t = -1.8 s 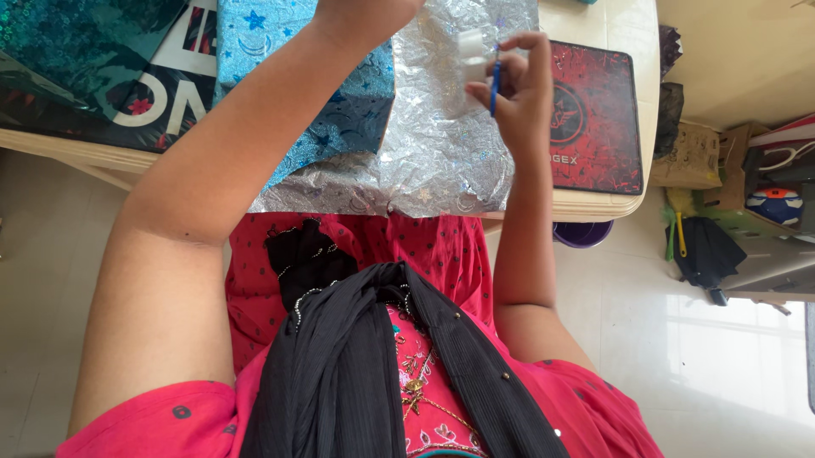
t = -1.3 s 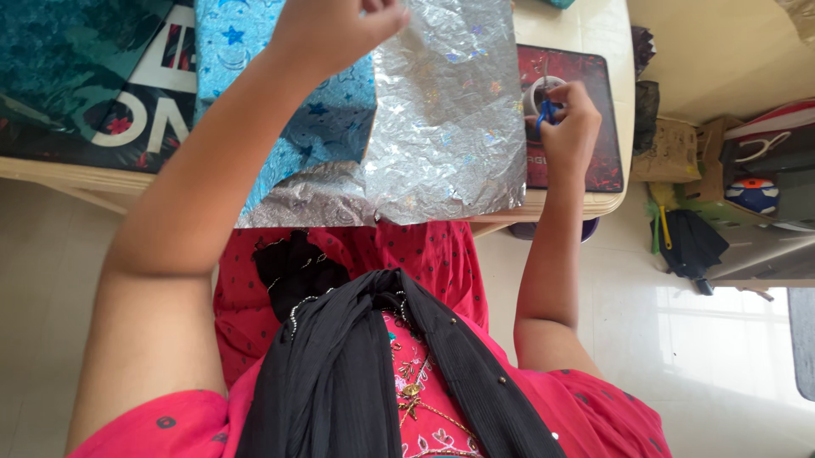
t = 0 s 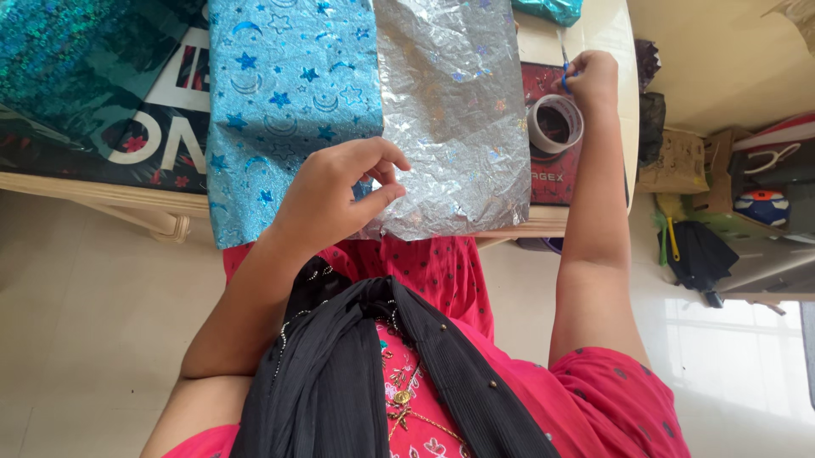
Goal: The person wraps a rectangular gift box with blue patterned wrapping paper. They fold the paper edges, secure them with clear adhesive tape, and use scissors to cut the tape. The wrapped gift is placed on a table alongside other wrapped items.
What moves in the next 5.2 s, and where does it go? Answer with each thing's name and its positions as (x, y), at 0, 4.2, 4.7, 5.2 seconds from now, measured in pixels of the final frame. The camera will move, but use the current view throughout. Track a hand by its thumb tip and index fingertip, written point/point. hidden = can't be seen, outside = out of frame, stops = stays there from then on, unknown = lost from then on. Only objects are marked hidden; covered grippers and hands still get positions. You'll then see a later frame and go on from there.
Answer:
blue-handled scissors: (565, 70) (526, 78) stops
blue star-patterned foil wrapping paper: (369, 114) (318, 123) (291, 107) (298, 117)
right hand: (569, 76)/(569, 71) (308, 124)/(288, 100) (292, 129)/(268, 97) (299, 120)/(280, 88)

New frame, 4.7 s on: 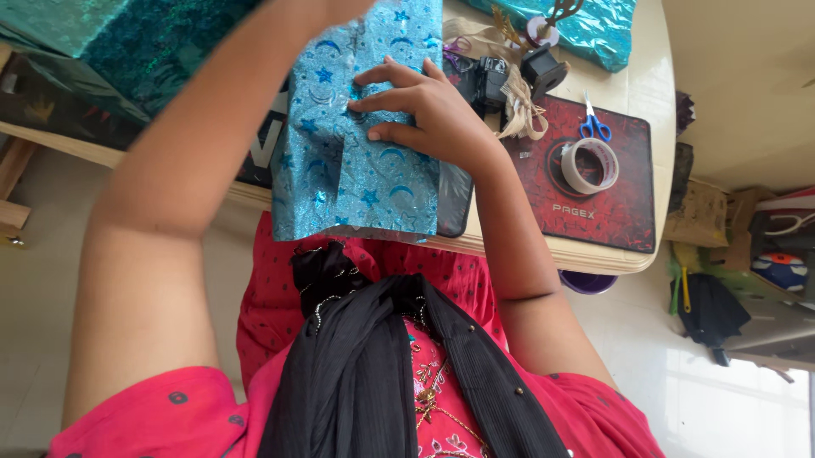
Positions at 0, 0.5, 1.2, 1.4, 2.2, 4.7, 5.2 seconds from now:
right hand: (370, 140)/(353, 110) (377, 133)/(365, 104) (439, 3)/outside (440, 9)/outside outside outside outside

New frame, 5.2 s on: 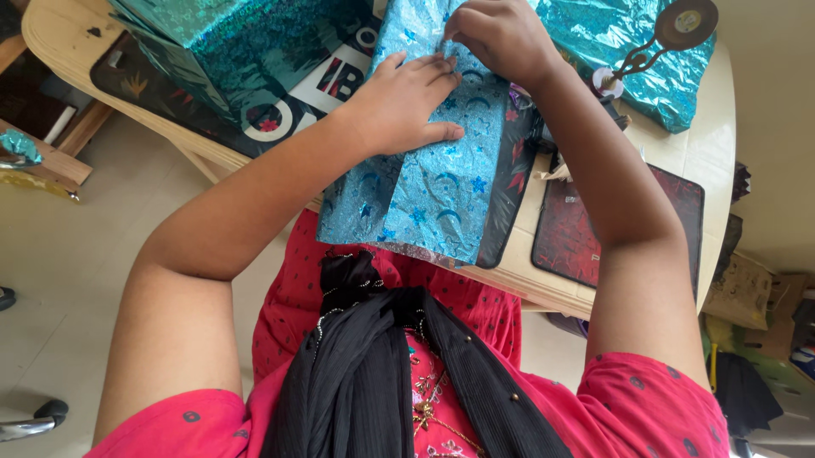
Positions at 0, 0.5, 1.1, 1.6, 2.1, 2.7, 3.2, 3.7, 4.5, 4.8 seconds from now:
blue star-patterned foil wrapping paper: (418, 146) (416, 151) (421, 154) (421, 139) (422, 135) (425, 129) (432, 130) (449, 179) stops
left hand: (458, 134)/(454, 73) (457, 137)/(453, 76) (460, 120)/(454, 72) (444, 92)/(440, 34) (439, 77)/(429, 29) (439, 54)/(423, 14) (432, 53)/(427, 29) (512, 145)/(523, 86) (600, 231)/(621, 177) (613, 228)/(633, 180)

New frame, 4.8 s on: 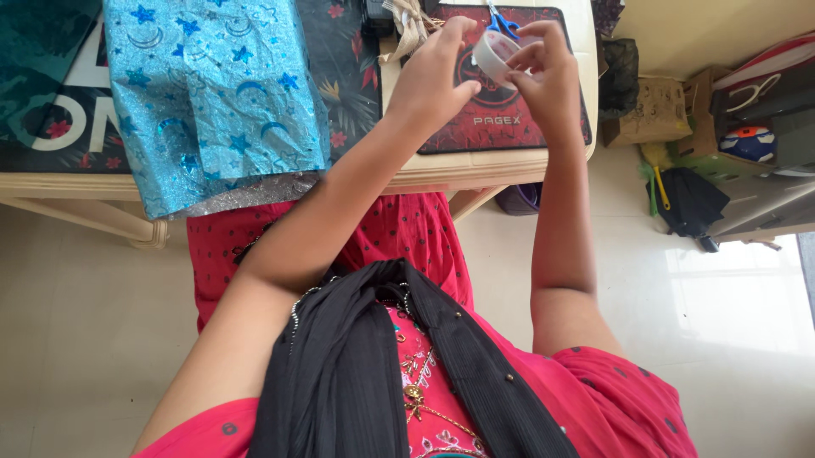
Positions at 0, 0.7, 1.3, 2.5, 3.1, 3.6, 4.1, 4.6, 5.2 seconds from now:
blue-handled scissors: (500, 23) (500, 23) (500, 23) (500, 23) (517, 31) (519, 28) outside outside outside
roll of clear tape: (498, 57) outside outside outside outside outside outside outside outside
left hand: (481, 87)/(473, 24) outside outside (223, 24)/outside (232, 42)/outside (240, 50)/(212, 2) (222, 42)/outside (203, 29)/outside (199, 37)/(158, 6)
right hand: (511, 76)/(521, 37) (383, 6)/outside (372, 6)/outside outside (530, 43)/(537, 19) (524, 41)/outside outside (299, 26)/outside (326, 8)/outside

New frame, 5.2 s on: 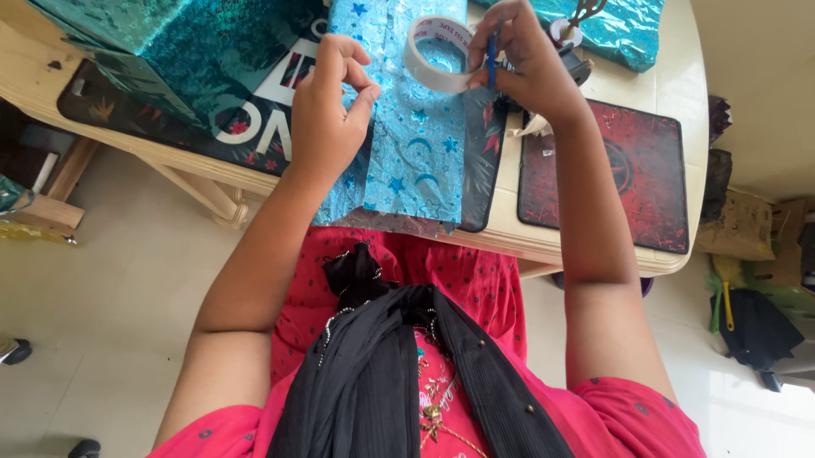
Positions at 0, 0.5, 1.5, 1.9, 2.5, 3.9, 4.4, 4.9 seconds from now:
blue-handled scissors: (492, 57) (484, 28) (488, 35) (527, 49) (458, 58) (483, 26) (479, 24) (474, 37)
roll of clear tape: (441, 55) (434, 31) (431, 55) (431, 55) (431, 55) (449, 49) stops
left hand: (376, 87)/(361, 61) (393, 103)/(384, 71) (453, 136)/(436, 69) (432, 131)/(423, 98) (435, 141)/(424, 140) (464, 137)/(451, 138) stops
right hand: (474, 80)/(490, 33) (475, 48)/(462, 7) (486, 45)/(489, 19) (508, 74)/(539, 25) (505, 59)/(481, 52) (519, 78)/(482, 74) (512, 69)/(476, 73) (517, 64)/(476, 70)

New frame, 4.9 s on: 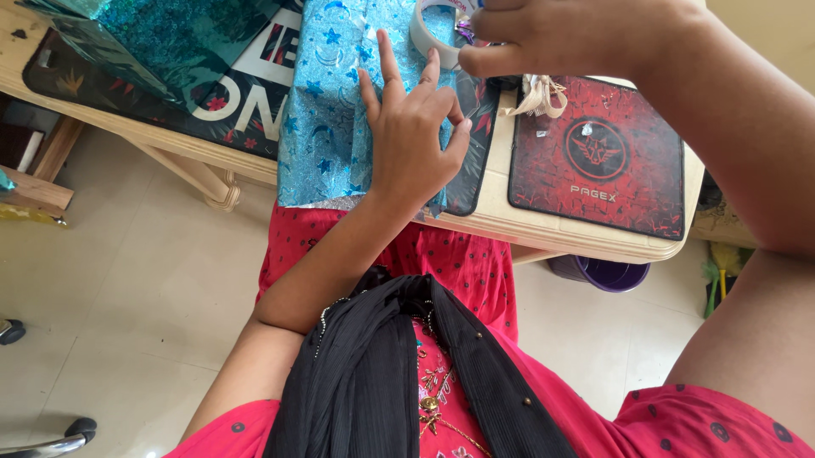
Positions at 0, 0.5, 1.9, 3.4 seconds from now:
blue-handled scissors: (474, 18) (523, 36) (517, 133) (524, 97)
roll of clear tape: (443, 31) (457, 34) (489, 124) (476, 110)
right hand: (521, 42)/(475, 49) (513, 67)/(508, 31) (489, 140)/(541, 110) (527, 125)/(513, 90)

